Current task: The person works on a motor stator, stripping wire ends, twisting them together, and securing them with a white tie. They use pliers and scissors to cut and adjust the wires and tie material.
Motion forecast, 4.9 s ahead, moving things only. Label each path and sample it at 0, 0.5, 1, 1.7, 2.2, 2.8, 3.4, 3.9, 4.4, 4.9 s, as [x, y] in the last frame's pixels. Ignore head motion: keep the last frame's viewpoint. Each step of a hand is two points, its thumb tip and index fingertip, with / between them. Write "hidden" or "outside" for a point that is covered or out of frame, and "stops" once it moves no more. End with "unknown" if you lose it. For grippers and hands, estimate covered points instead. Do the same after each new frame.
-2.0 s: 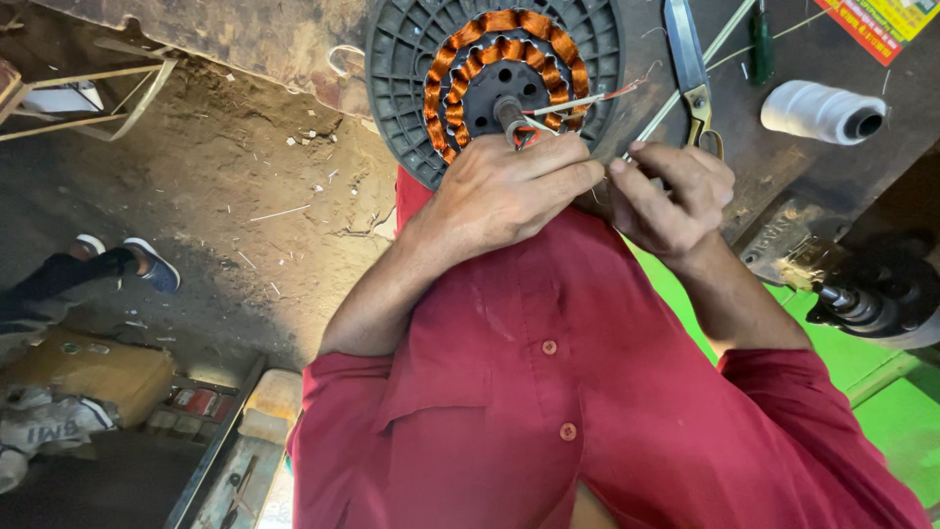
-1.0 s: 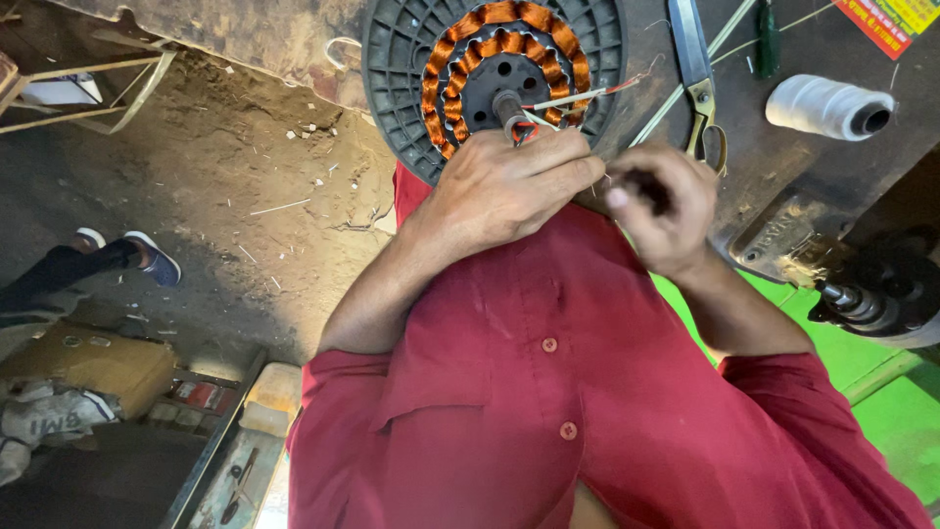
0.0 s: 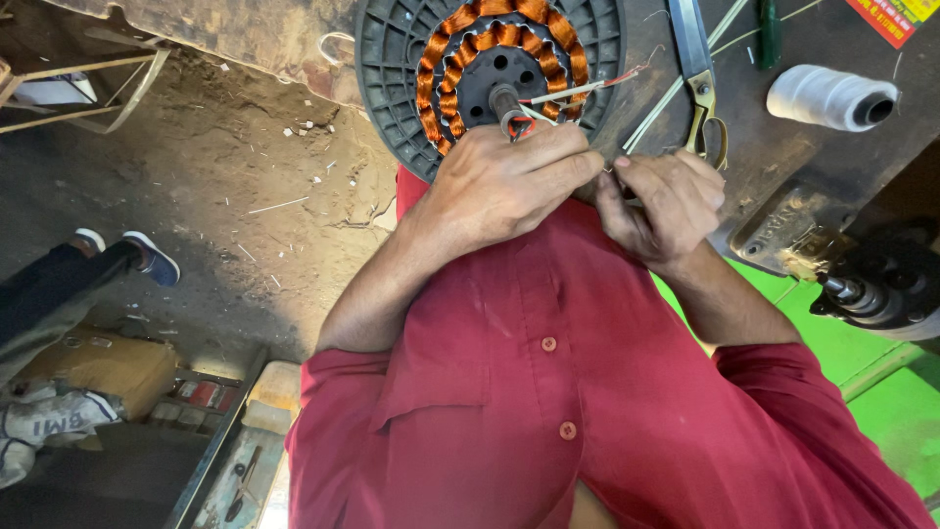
large scissors with brass handles: [701, 81] [701, 81] [701, 81] [706, 95] [604, 147] [647, 159] [608, 131] [605, 144] [660, 138] [641, 124]
left hand: [580, 177]/[595, 161] [578, 177]/[596, 161] [579, 170]/[595, 154] [599, 154]/[607, 139] [573, 160]/[608, 133] [589, 129]/[573, 96] [575, 143]/[574, 139] [573, 144]/[583, 82] [575, 143]/[628, 54] [580, 148]/[613, 108]
right hand: [607, 166]/[623, 163] [603, 181]/[616, 172] [615, 185]/[614, 186] [678, 165]/[699, 171] [578, 230]/[622, 173] [614, 233]/[655, 199] [570, 213]/[627, 173] [573, 199]/[620, 182] [623, 226]/[648, 180] [601, 210]/[650, 149]

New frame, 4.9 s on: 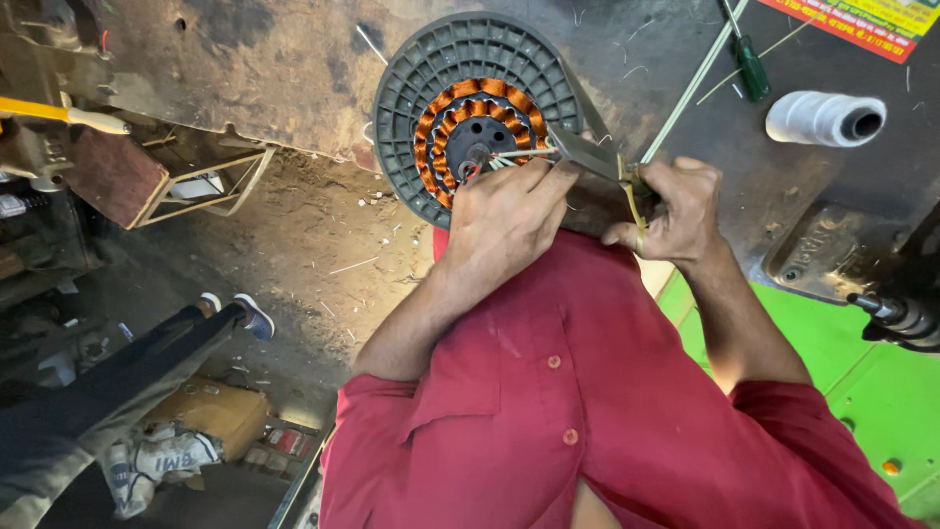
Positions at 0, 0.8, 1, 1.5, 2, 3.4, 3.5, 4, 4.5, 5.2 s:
copper-wound motor stator with lead wires: [480, 145] [478, 143] [477, 146] [485, 146] [480, 147] [478, 159] [483, 159] [471, 162] stops
large scissors with brass handles: [617, 168] [661, 177] [640, 215] [579, 203] [654, 150] [714, 118] stops
left hand: [557, 193]/[575, 158] [527, 205]/[556, 172] [527, 200]/[548, 173] [535, 220]/[559, 191] [539, 209]/[555, 186] [535, 224]/[455, 160] [539, 223]/[462, 157] [502, 252]/[392, 161] [498, 221]/[489, 200] [467, 197]/[459, 188]
right hand: [597, 246]/[640, 187] [638, 239]/[655, 214] [611, 269]/[650, 236] [548, 251]/[600, 213] [632, 175]/[631, 189] [606, 81]/[601, 13] [609, 66]/[603, 5] [572, 151]/[536, 70] [525, 203]/[517, 187] [498, 208]/[497, 187]

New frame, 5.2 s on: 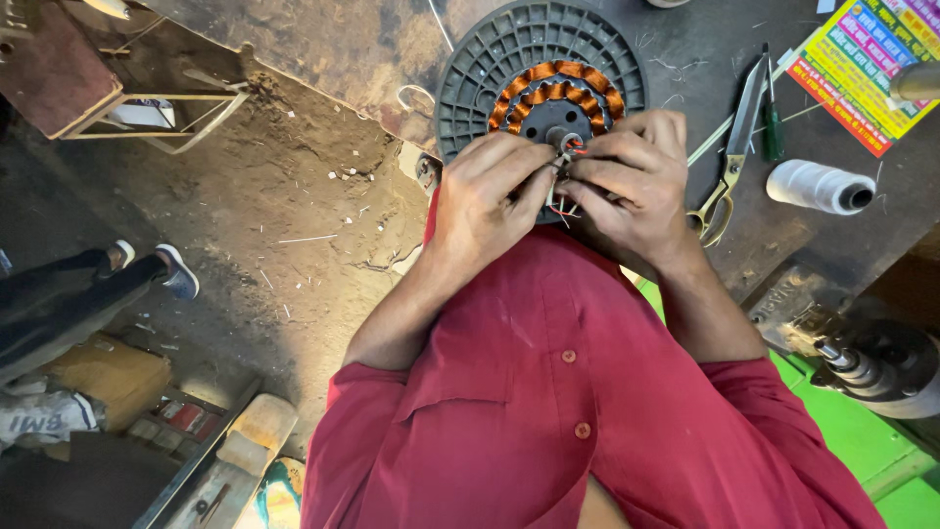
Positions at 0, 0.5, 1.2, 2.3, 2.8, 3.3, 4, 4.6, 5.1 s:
left hand: [548, 167]/[549, 153] [546, 180]/[558, 165] [550, 186]/[564, 176] [544, 202]/[545, 188] [518, 189]/[533, 172] [546, 194]/[543, 172] [539, 192]/[547, 181] [564, 214]/[555, 184] [560, 199]/[572, 185]
right hand: [563, 188]/[573, 165] [570, 196]/[576, 179] [578, 196]/[588, 185] [589, 214]/[579, 202] [546, 208]/[557, 186] [545, 202]/[561, 186] [560, 212]/[570, 201] [563, 214]/[580, 191] [572, 213]/[583, 197]

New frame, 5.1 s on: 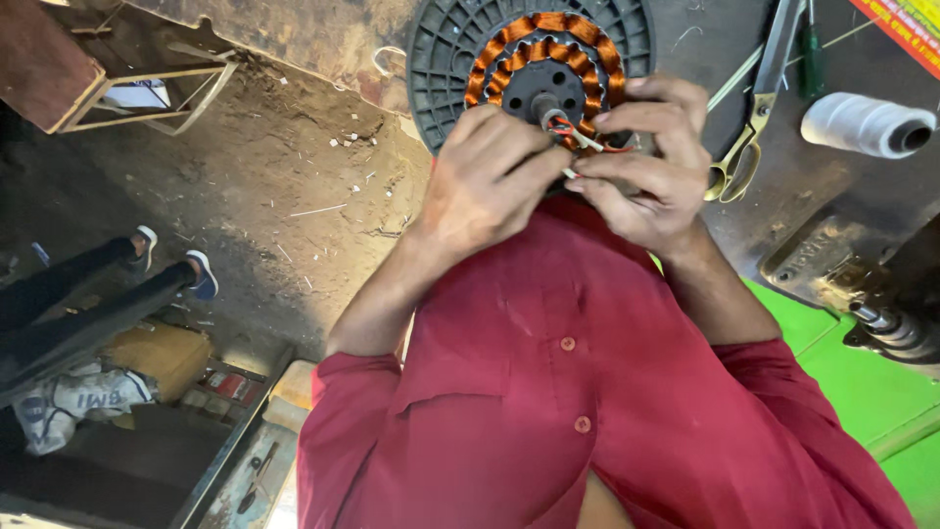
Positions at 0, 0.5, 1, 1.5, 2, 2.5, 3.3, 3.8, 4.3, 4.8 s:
left hand: [555, 170]/[566, 154] [519, 159]/[535, 140] [522, 156]/[536, 138] [531, 168]/[540, 153] [541, 173]/[550, 159] [563, 187]/[553, 153] [550, 154]/[560, 140] [549, 150]/[554, 133] [553, 146]/[549, 138] [547, 172]/[560, 164]
right hand: [572, 183]/[583, 165] [547, 183]/[558, 162] [543, 175]/[560, 157] [559, 191]/[566, 175] [568, 184]/[578, 170] [573, 183]/[580, 160] [584, 161]/[588, 150] [580, 154]/[588, 143] [569, 166]/[576, 151] [586, 190]/[585, 172]

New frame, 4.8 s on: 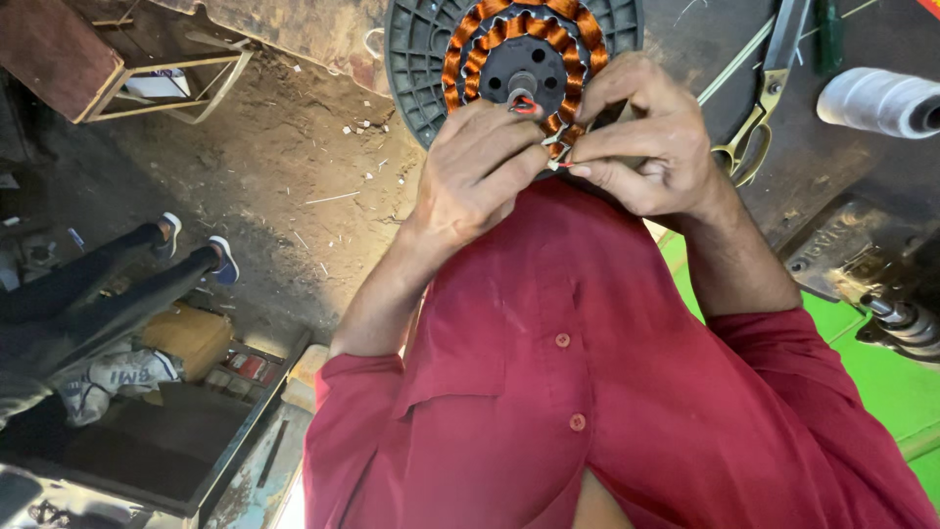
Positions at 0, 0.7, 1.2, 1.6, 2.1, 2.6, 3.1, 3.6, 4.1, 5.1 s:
copper-wound motor stator with lead wires: [524, 75] [528, 79] [521, 72] [524, 80] [535, 75] [540, 78] [533, 82] [542, 81] [543, 82] [561, 64]
left hand: [533, 156]/[543, 147] [568, 161]/[561, 140] [559, 152]/[553, 129] [556, 162]/[449, 57] [561, 157]/[513, 109] [566, 111]/[548, 94] [577, 135]/[519, 114] [552, 110]/[528, 103] [502, 84]/[486, 122] [545, 135]/[492, 86]
right hand: [574, 173]/[572, 154] [584, 155]/[584, 134] [574, 145]/[595, 104] [589, 99]/[588, 93] [562, 139]/[593, 125] [580, 125]/[596, 124] [561, 121]/[573, 100] [565, 120]/[582, 121] [557, 139]/[571, 117] [568, 123]/[585, 104]

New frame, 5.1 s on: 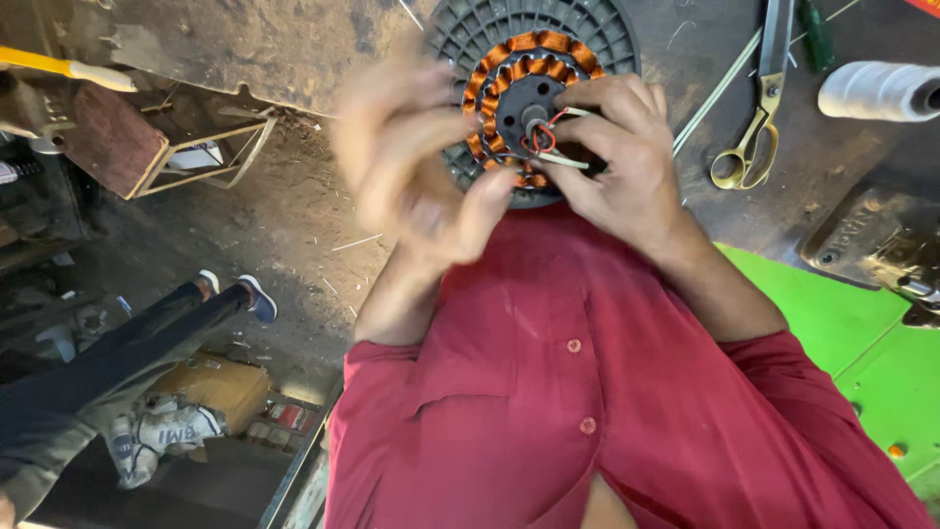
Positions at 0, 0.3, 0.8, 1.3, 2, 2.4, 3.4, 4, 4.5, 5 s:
copper-wound motor stator with lead wires: [535, 109] [532, 115] [520, 122] [524, 115] [518, 107] [520, 108] [519, 114] [528, 116] [526, 110] [549, 105]
left hand: [507, 172]/[466, 136] [562, 153]/[552, 115] [523, 124]/[508, 131] [549, 127]/[523, 125] [562, 148]/[532, 149] [533, 152]/[516, 151] [520, 154]/[488, 161] [488, 180]/[521, 204] [487, 166]/[525, 193] [522, 192]/[550, 209]
right hand: [548, 158]/[559, 140] [569, 168]/[570, 134] [552, 153]/[546, 136] [550, 162]/[571, 152] [548, 139]/[573, 133] [542, 140]/[563, 135] [544, 148]/[554, 129] [552, 134]/[571, 130] [547, 140]/[564, 127] [546, 158]/[589, 147]

